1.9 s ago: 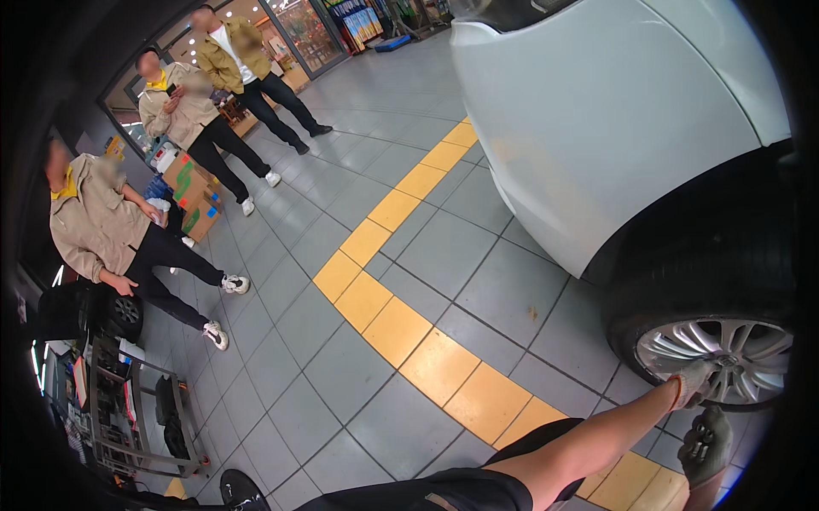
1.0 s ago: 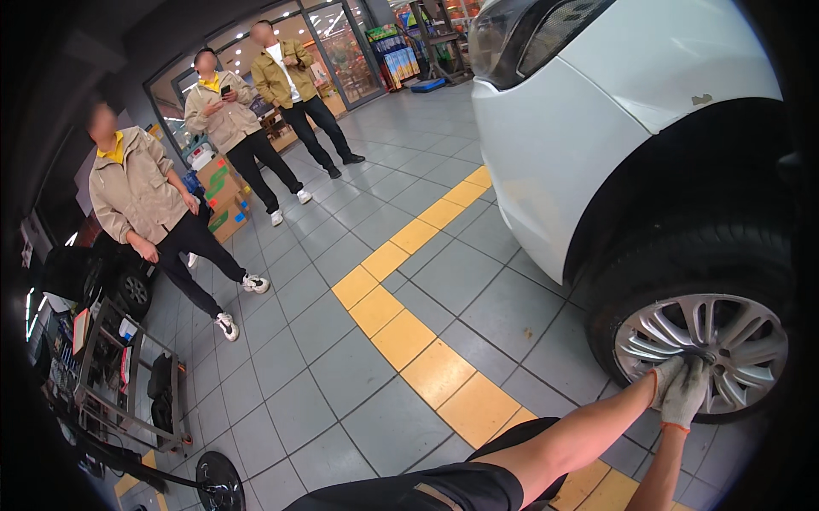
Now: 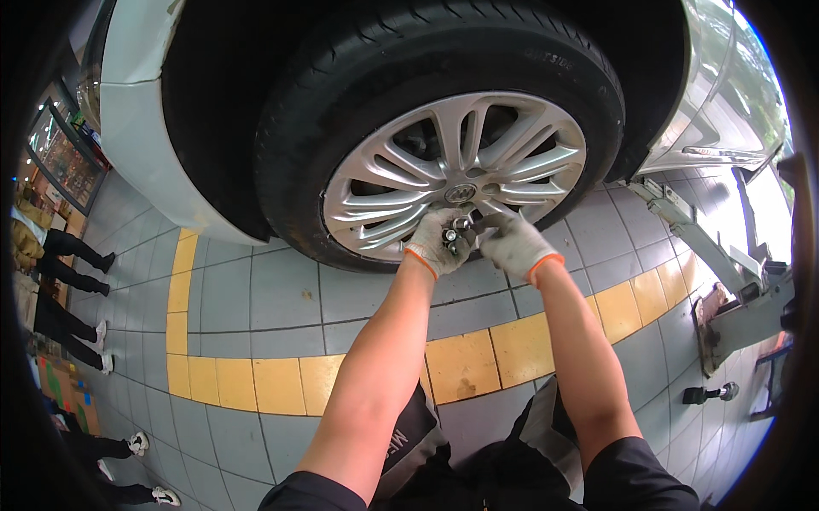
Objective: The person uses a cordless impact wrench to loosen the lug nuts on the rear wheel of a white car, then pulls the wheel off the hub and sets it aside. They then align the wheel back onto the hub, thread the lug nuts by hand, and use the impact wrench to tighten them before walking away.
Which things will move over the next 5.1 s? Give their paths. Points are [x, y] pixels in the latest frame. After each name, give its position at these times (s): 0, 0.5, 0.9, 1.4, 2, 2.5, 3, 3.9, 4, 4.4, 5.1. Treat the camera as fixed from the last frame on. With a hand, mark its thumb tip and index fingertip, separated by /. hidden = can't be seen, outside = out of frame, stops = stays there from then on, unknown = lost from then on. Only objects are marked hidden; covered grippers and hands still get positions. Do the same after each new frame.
chrome lug nut: hidden [492, 193] [487, 187] [480, 181] [471, 172] [472, 173] [472, 173] [473, 172] [473, 172] [473, 172] [473, 165]
left hand: [462, 206]/[465, 216] [461, 210]/[468, 215] [456, 209]/[463, 210] [458, 210]/[462, 205] [458, 209]/[458, 210] [456, 210]/[464, 206] [461, 211]/[468, 212] [457, 211]/[473, 207] [458, 211]/[471, 208] [461, 214]/[472, 212] [453, 208]/[466, 199]
right hand: [484, 245]/[485, 233] [504, 188]/[496, 177] [475, 174]/[482, 171] [470, 171]/[464, 177] [477, 171]/[471, 176] [476, 171]/[455, 186] [479, 169]/[479, 179] [479, 166]/[468, 180] [484, 165]/[474, 177] [478, 167]/[473, 178] [472, 168]/[464, 178]

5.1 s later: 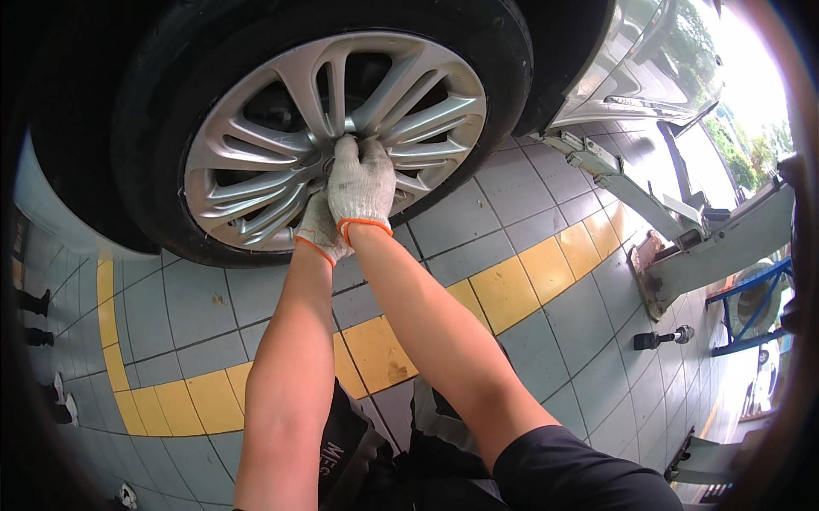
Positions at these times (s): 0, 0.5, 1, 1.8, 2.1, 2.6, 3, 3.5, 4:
left hand: [343, 185]/[358, 172] [345, 187]/[362, 180] [362, 205]/[359, 213] [354, 212]/[357, 214] [355, 221]/[354, 217] stops
right hand: [352, 135]/[347, 148] [360, 128]/[353, 140] [355, 189]/[369, 186] [358, 186]/[360, 183] [354, 180]/[359, 177] [361, 178]/[359, 180] [360, 180]/[353, 188] [358, 175]/[353, 182] [355, 185]/[371, 184]

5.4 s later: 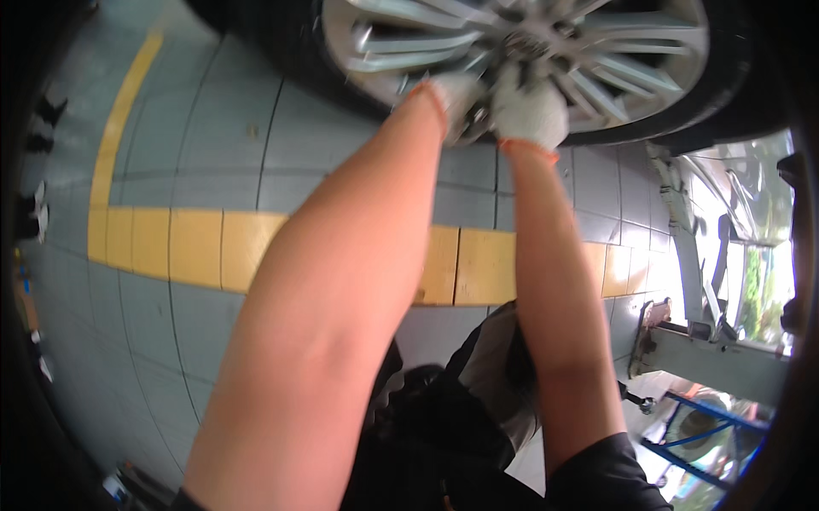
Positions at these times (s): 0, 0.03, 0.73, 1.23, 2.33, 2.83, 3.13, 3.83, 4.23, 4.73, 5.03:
handful of chrome lug nuts: [477, 118] [480, 116] [481, 116] [482, 117] [461, 105] [461, 108] [465, 110] [468, 115] [468, 114] [464, 111] [458, 114]
left hand: [495, 102]/[488, 101] [497, 103]/[490, 102] [481, 110]/[482, 118] [489, 95]/[492, 99] [472, 86]/[474, 94] [471, 88]/[476, 98] [478, 88]/[474, 99] [480, 93]/[480, 100] [482, 96]/[482, 101] [473, 101]/[479, 107] [479, 98]/[479, 108]
right hand: [512, 65]/[524, 77] [513, 66]/[526, 78] [516, 60]/[534, 67] [523, 66]/[515, 73] [531, 65]/[539, 57] [547, 52]/[553, 57] [553, 61]/[560, 59] [563, 58]/[544, 54] stops

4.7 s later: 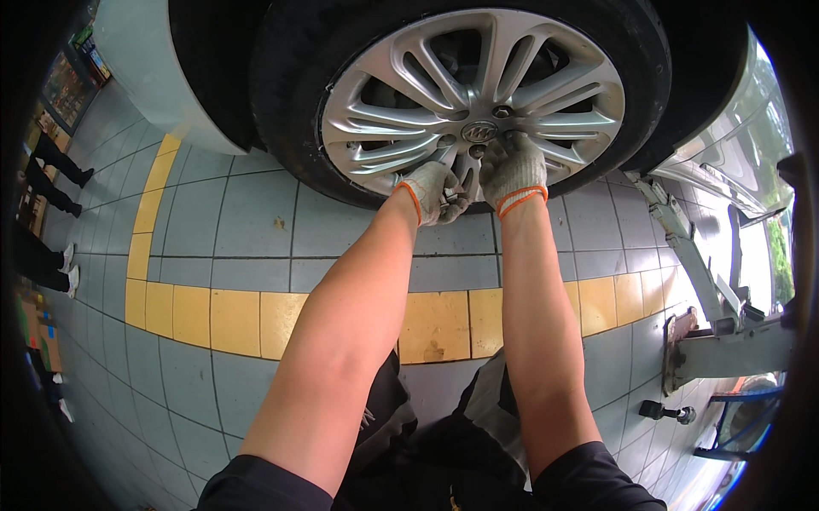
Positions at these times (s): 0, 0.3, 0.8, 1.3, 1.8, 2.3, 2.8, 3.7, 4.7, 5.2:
chrome lug nut: hidden hidden hidden [420, 206] [445, 138] [447, 135] [444, 135] [443, 133] [455, 128] [455, 128]
handful of chrome lug nuts: [449, 195] [445, 199] [444, 184] [408, 211] hidden hidden hidden hidden hidden hidden
left hand: [455, 186]/[461, 190] [460, 182]/[462, 190] [446, 170]/[453, 178] [445, 191]/[429, 209] [435, 171]/[426, 195] [424, 185]/[417, 203] [414, 193]/[413, 204] [416, 207]/[415, 209] [453, 139]/[457, 169] [431, 127]/[441, 152]
right hand: [515, 131]/[505, 134] [514, 131]/[503, 136] [501, 131]/[490, 139] [433, 213]/[422, 206] [441, 141]/[450, 136] [447, 133]/[449, 144] [439, 136]/[433, 146] [449, 130]/[440, 142] [449, 169]/[446, 164] [448, 117]/[461, 112]

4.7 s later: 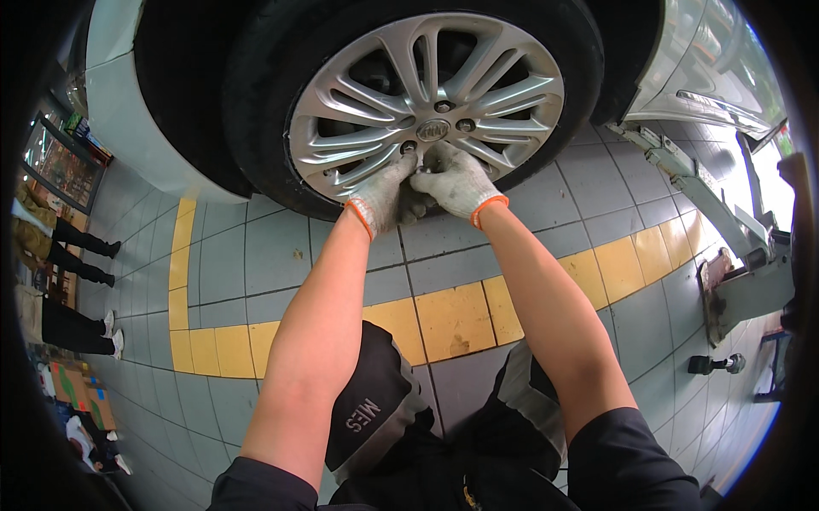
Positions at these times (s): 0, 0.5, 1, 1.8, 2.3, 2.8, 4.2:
cordless impact wrench: [717, 364] [717, 364] [717, 364] [717, 364] [717, 364] [711, 362] [561, 287]
left hand: [415, 150]/[428, 175] [395, 145]/[409, 164] [396, 147]/[406, 164] [388, 151]/[402, 147] [383, 143]/[389, 171] [288, 201]/[284, 228] [467, 334]/[466, 294]
right hand: [414, 178]/[416, 174] [403, 133]/[417, 124] [403, 126]/[417, 130] [408, 112]/[405, 126] [655, 249]/[652, 259] [741, 344]/[735, 355] [576, 312]/[571, 269]

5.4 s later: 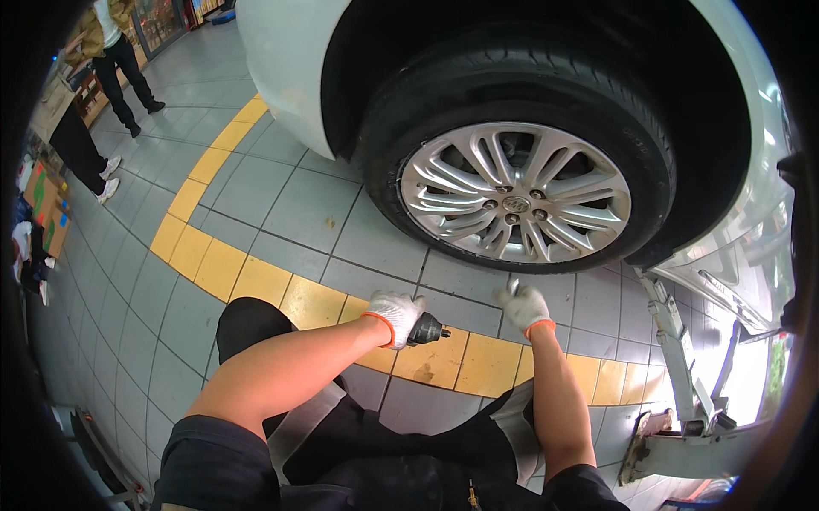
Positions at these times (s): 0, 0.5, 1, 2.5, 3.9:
metal wrench socket: [513, 287] [507, 204] [494, 195] [509, 202] [511, 204]
left hand: [400, 337]/[414, 309] [406, 339]/[412, 306] [403, 339]/[408, 308] [420, 354]/[424, 313] [421, 359]/[434, 302]
right hand: [501, 290]/[510, 301] [510, 205]/[510, 198] [496, 186]/[492, 194] [522, 202]/[505, 202] [520, 204]/[505, 203]

